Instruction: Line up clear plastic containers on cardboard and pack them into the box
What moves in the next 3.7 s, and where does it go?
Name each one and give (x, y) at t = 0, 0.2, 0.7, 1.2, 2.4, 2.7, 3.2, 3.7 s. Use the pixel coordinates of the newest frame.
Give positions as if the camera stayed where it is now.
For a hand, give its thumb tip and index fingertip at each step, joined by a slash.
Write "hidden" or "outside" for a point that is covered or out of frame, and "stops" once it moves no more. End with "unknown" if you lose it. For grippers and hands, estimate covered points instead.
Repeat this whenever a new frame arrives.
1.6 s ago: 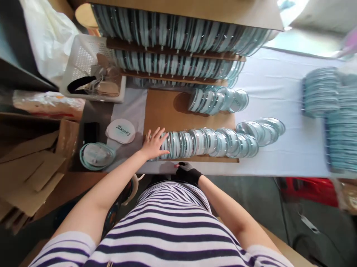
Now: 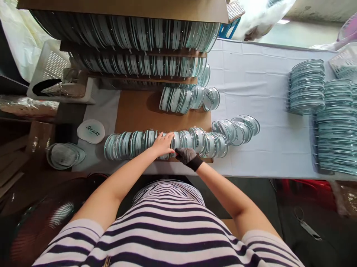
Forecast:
left hand: (173, 151)/(175, 136) (173, 151)/(175, 137) (185, 151)/(186, 135) (184, 151)/(186, 137) (197, 150)/(197, 135) (197, 150)/(197, 136) (207, 154)/(207, 134) (207, 154)/(209, 138)
right hand: (176, 154)/(175, 151) (174, 163)/(173, 159) (190, 135)/(191, 134) (185, 136)/(185, 135) (197, 138)/(197, 137) (196, 159)/(194, 156) (214, 143)/(213, 143) unknown

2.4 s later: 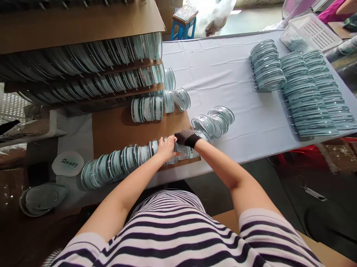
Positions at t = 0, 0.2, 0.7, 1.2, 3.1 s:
clear oval plastic container: (202, 138) (202, 138) (197, 140) hidden (197, 147)
left hand: (179, 152)/(176, 138) (179, 153)/(177, 138) (189, 154)/(185, 135) (190, 153)/(189, 138) (201, 154)/(197, 140)
right hand: (176, 141)/(177, 140) (181, 161)/(180, 159) (193, 141)/(194, 142) unknown

